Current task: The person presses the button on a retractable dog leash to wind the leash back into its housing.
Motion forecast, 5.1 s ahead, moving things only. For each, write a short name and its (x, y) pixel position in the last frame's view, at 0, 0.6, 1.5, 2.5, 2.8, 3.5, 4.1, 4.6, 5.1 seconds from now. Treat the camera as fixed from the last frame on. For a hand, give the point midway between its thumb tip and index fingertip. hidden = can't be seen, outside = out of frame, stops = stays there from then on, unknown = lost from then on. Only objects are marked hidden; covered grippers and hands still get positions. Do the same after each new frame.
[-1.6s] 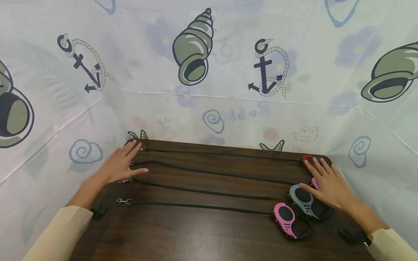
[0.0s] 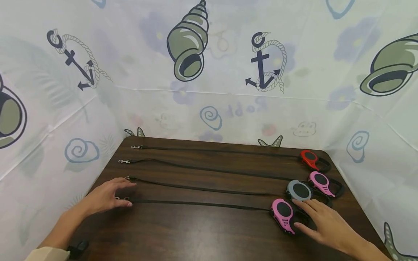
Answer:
pink retractable dog leash: (285, 215) (285, 215) (284, 213) (286, 208) (288, 205) (298, 188) (300, 179) (299, 174) (299, 175)
left hand: (129, 194) (129, 201) (128, 201) (126, 195) (127, 190) (133, 175) (137, 163) (138, 158) (137, 157)
right hand: (287, 213) (284, 224) (278, 222) (282, 211) (284, 205) (300, 181) (300, 169) (301, 164) (301, 164)

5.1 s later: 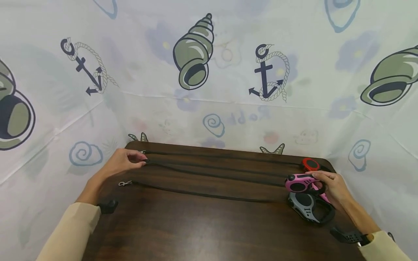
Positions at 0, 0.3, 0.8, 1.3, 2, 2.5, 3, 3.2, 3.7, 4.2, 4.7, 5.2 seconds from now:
pink retractable dog leash: (302, 183) (301, 182) (297, 181) (290, 180) (282, 185) (276, 186) (272, 183) (269, 183) (261, 183) (254, 184) (248, 184) (242, 182)
left hand: (141, 162) (141, 162) (143, 162) (149, 163) (156, 166) (160, 166) (166, 167) (169, 167) (175, 169) (184, 173) (192, 175) (199, 175)
right hand: (303, 173) (301, 172) (295, 175) (289, 175) (280, 179) (275, 179) (270, 177) (267, 176) (260, 177) (253, 178) (247, 177) (242, 176)

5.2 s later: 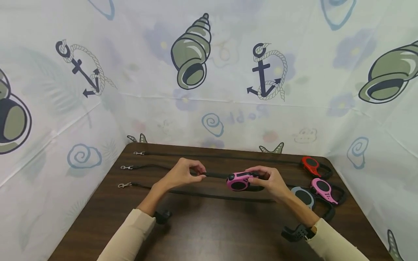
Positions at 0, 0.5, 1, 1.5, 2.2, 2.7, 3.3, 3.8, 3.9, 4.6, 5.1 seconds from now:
pink retractable dog leash: (242, 181) (237, 182) (234, 186) (234, 189) (235, 208) (235, 214) (237, 220) stops
left hand: (199, 175) (205, 178) (209, 181) (211, 186) (211, 203) (213, 207) (215, 211) (211, 207) (207, 203) (180, 189) (159, 183)
right hand: (242, 175) (237, 176) (234, 179) (234, 182) (234, 197) (235, 203) (236, 211) (241, 211) (246, 211) (272, 208) (292, 208)

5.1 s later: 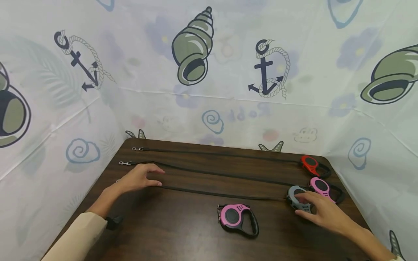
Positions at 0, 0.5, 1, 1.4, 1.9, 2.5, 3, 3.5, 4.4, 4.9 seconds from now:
grey retractable dog leash: (302, 199) (302, 199) (302, 199) (302, 199) (303, 203) (303, 202) (304, 199) (307, 195) (311, 193) (312, 191)
left hand: (159, 178) (143, 177) (133, 179) (130, 179) (130, 181) (129, 179) (129, 179) (128, 175) stops
right hand: (289, 204) (299, 206) (302, 211) (301, 212) (299, 212) (301, 211) (303, 207) (306, 196) (316, 185) (315, 183)

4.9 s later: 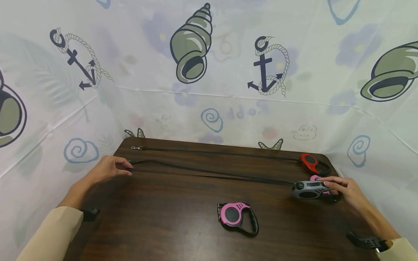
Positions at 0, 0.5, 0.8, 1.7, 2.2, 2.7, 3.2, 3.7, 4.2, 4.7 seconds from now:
grey retractable dog leash: (312, 189) (308, 188) (303, 186) (290, 183) (283, 179) (274, 178) (265, 178) (256, 177) (249, 177) (243, 175)
left hand: (127, 172) (130, 169) (132, 168) (144, 167) (153, 166) (160, 167) (167, 168) (176, 169) (187, 171) (196, 171)
right hand: (315, 181) (309, 179) (304, 180) (291, 176) (283, 172) (276, 172) (266, 173) (256, 172) (249, 171) (244, 170)

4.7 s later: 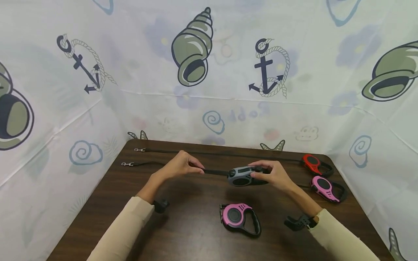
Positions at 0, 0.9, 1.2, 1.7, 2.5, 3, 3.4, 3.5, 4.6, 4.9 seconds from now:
grey retractable dog leash: (245, 176) (239, 178) (239, 180) (238, 187) stops
left hand: (198, 172) (215, 175) (216, 176) (215, 182) (217, 182) (215, 184) (210, 179) (209, 178) (173, 167) (159, 166)
right hand: (245, 170) (240, 170) (239, 172) (238, 176) (238, 180) (237, 184) (243, 181) (243, 181) (290, 185) (302, 187)

